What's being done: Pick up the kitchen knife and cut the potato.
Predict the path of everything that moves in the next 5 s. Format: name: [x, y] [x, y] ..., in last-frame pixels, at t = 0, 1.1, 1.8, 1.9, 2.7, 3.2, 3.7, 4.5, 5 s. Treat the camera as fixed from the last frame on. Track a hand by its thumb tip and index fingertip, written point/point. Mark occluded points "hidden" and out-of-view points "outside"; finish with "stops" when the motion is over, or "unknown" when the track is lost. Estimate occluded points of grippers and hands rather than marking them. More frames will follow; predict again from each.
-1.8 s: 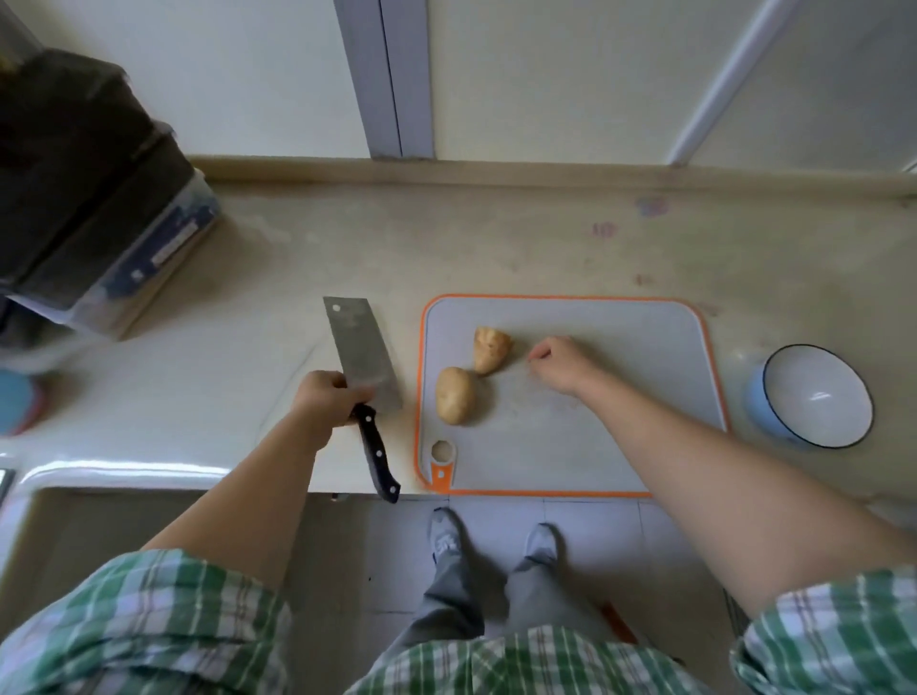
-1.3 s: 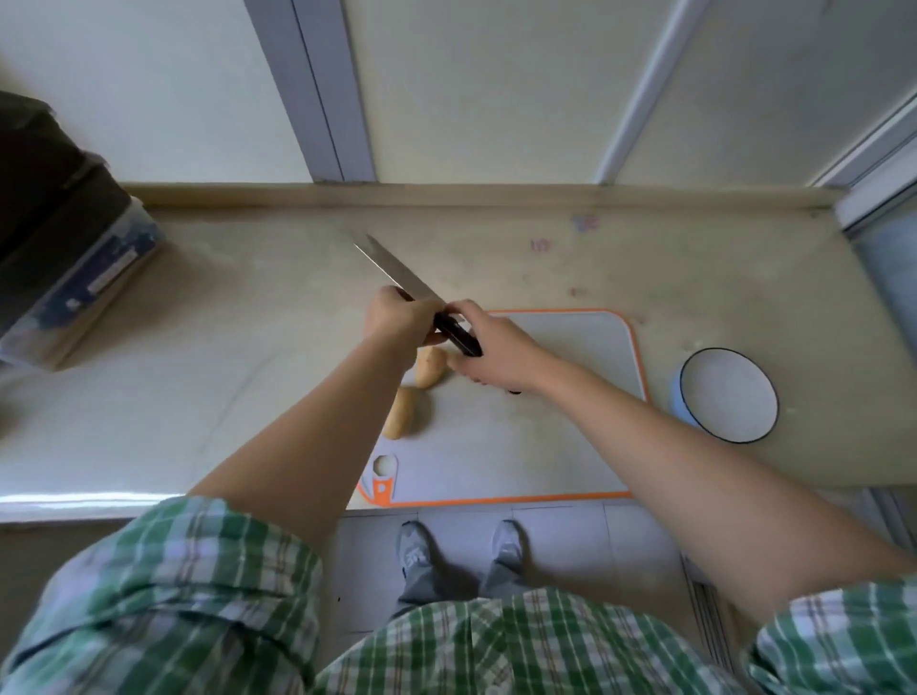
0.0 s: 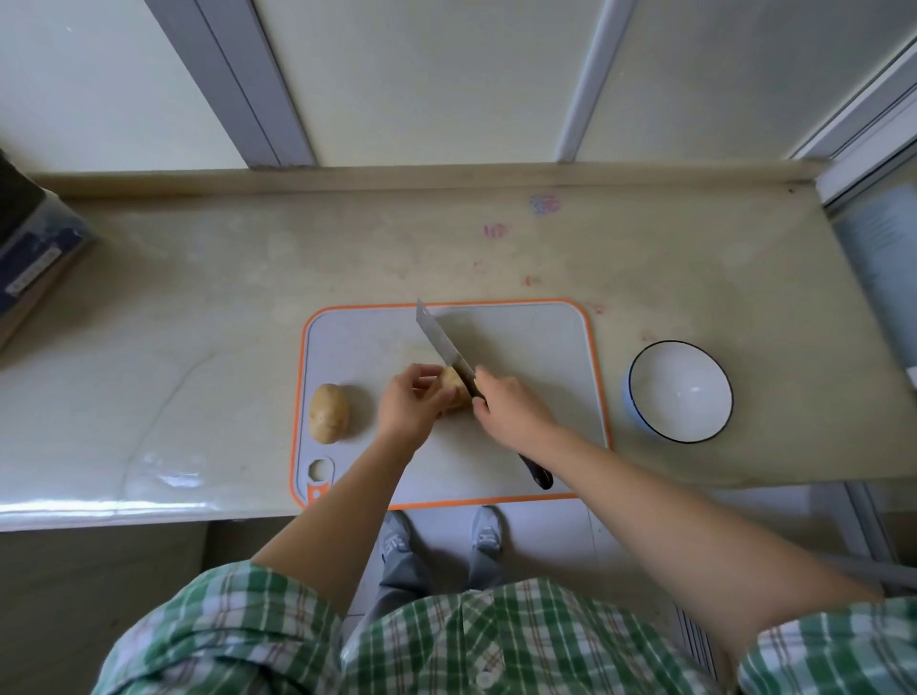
cleaver with black handle: [464, 370] [478, 374] [451, 364] [451, 365] [469, 365] [465, 373] [472, 359] [452, 367] [470, 352]
right hand: [478, 393]/[483, 387] [498, 387]/[501, 386] [479, 391]/[479, 386] [480, 393]/[479, 387] [489, 380]/[496, 379] [488, 396]/[486, 386] [487, 375]/[496, 374] [476, 389]/[477, 372] [485, 366]/[496, 369]

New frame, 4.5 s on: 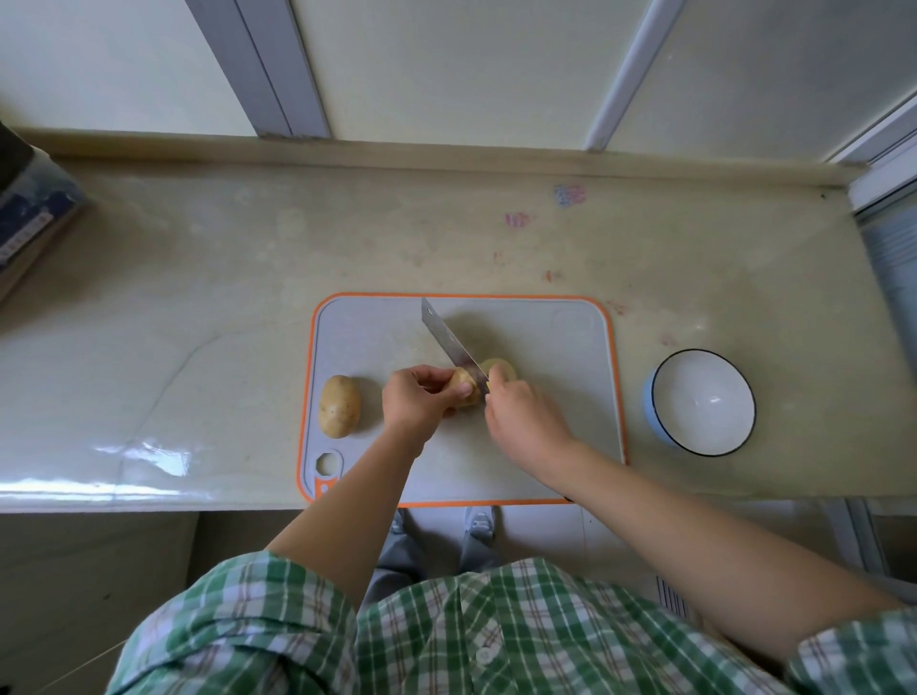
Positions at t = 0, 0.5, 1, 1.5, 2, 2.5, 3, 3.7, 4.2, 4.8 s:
cleaver with black handle: [470, 365] [491, 351] [491, 377] [470, 370] [486, 360] [492, 379] [471, 365] [483, 361] [483, 372] [479, 370]
right hand: [494, 390]/[495, 371] [506, 367]/[518, 371] [513, 395]/[516, 384] [495, 396]/[493, 382] [500, 375]/[511, 374] [512, 400]/[516, 393] [488, 389]/[491, 382] [498, 375]/[512, 378] [501, 390]/[509, 384] [503, 390]/[512, 373]

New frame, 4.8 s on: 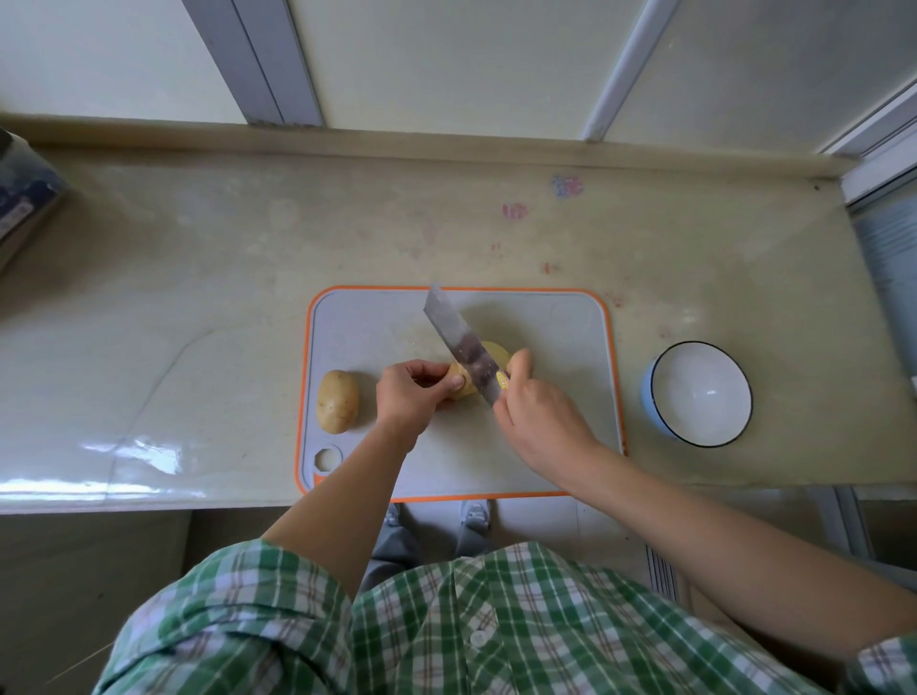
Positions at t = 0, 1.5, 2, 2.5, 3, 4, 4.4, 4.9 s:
cleaver with black handle: [480, 364] [477, 374] [465, 359] [478, 364] [481, 375] [463, 361] [546, 331] [566, 344]
tapered knobbly potato: [458, 380] [455, 384] [456, 383] [457, 382] [452, 384] [428, 371] [416, 367] [400, 362]
left hand: [460, 378]/[450, 374] [455, 385]/[445, 378] [456, 386]/[447, 378] [455, 386]/[447, 377] [453, 385]/[445, 376] [430, 369]/[420, 360] [414, 372]/[421, 341] [478, 368]/[475, 351]
right hand: [504, 383]/[512, 366] [496, 399]/[496, 372] [485, 389]/[488, 368] [502, 385]/[501, 372] [509, 400]/[507, 377] [486, 377]/[487, 364] [558, 347]/[565, 349] [580, 357]/[585, 362]

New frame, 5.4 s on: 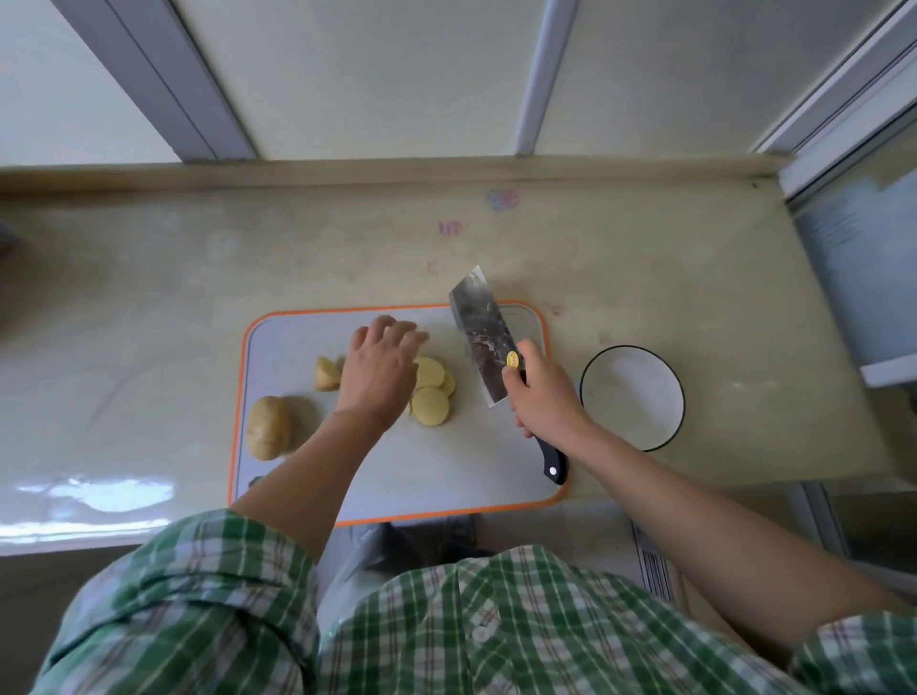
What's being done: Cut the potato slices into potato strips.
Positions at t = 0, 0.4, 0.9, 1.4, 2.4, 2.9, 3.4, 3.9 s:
cleaver with black handle: [496, 354] [502, 356] [432, 406] [408, 389] [477, 397] [478, 378] [466, 371] [469, 358]
stack of cut potato pieces: [433, 375] [432, 380] [333, 351] [287, 410] [448, 400] stops
small round potato slice: [367, 376] [337, 366] stops
left hand: [410, 360]/[424, 328] [433, 378]/[435, 352] [331, 344]/[319, 332] [280, 402]/[274, 390] [457, 423]/[442, 373] [457, 416]/[435, 374] [416, 364]/[425, 370] [370, 376]/[376, 359]
right hand: [509, 365]/[516, 370] [517, 367]/[522, 369] [446, 434]/[454, 413] [424, 416]/[432, 394] [495, 429]/[499, 416] [492, 396]/[499, 386] [480, 393]/[491, 400] [470, 370]/[480, 385]

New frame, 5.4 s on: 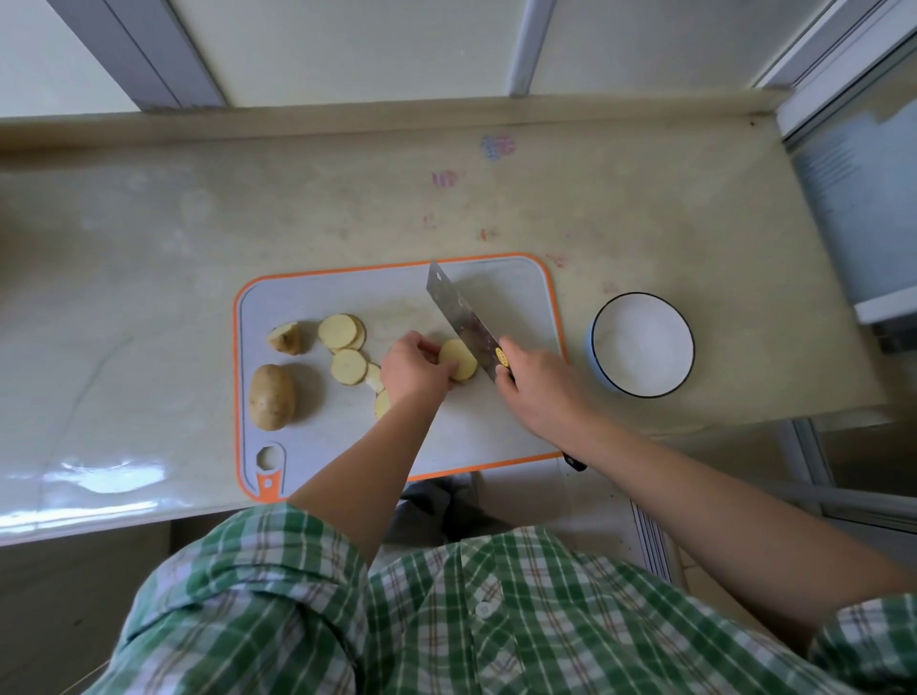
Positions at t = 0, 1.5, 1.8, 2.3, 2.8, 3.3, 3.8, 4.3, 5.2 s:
cleaver with black handle: [480, 344] [470, 343] [463, 339] [467, 344] [463, 343] [461, 346] [463, 344] [460, 347] [454, 349]
left hand: [452, 366]/[439, 356] [451, 364]/[440, 355] [452, 366]/[439, 357] [452, 362]/[438, 355] [450, 362]/[437, 356] [441, 360]/[435, 357] [440, 364]/[435, 358] stops
right hand: [501, 362]/[508, 364] [488, 363]/[489, 334] [483, 361]/[488, 338] [488, 364]/[488, 337] [480, 364]/[485, 340] [480, 364]/[483, 344] [479, 362]/[485, 346] [476, 367]/[480, 344] [470, 367]/[473, 339]

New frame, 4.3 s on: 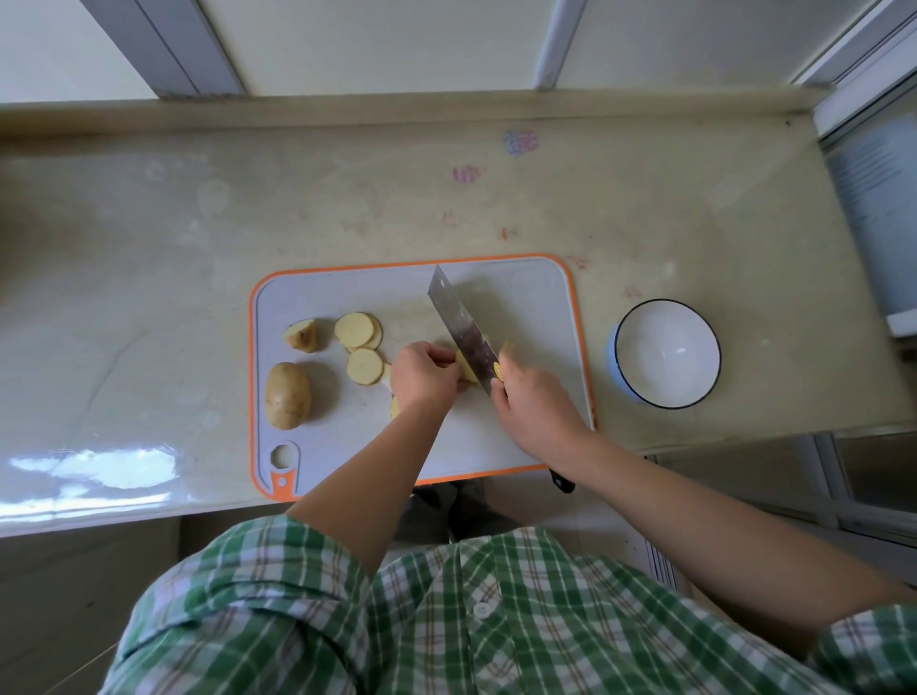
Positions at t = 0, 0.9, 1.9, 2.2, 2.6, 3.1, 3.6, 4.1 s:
cleaver with black handle: [479, 350] [473, 352] [566, 289] [538, 305] [522, 333] [513, 341] [539, 308] [574, 311]
stack of cut potato pieces: [466, 368] [463, 369] [489, 368] [468, 359] [465, 356] [467, 360] [467, 363] hidden
left hand: [451, 370]/[454, 359] [450, 369]/[455, 362] [467, 367]/[512, 344] [464, 367]/[457, 337] [462, 372]/[452, 329] [455, 380]/[452, 347] [467, 376]/[461, 343] [496, 343]/[502, 336]
right hand: [495, 372]/[499, 347] [489, 371]/[492, 342] [566, 315]/[580, 328] [545, 326]/[560, 338] [534, 348]/[547, 361] [528, 360]/[544, 369] [545, 332]/[558, 342] [574, 333]/[579, 347]

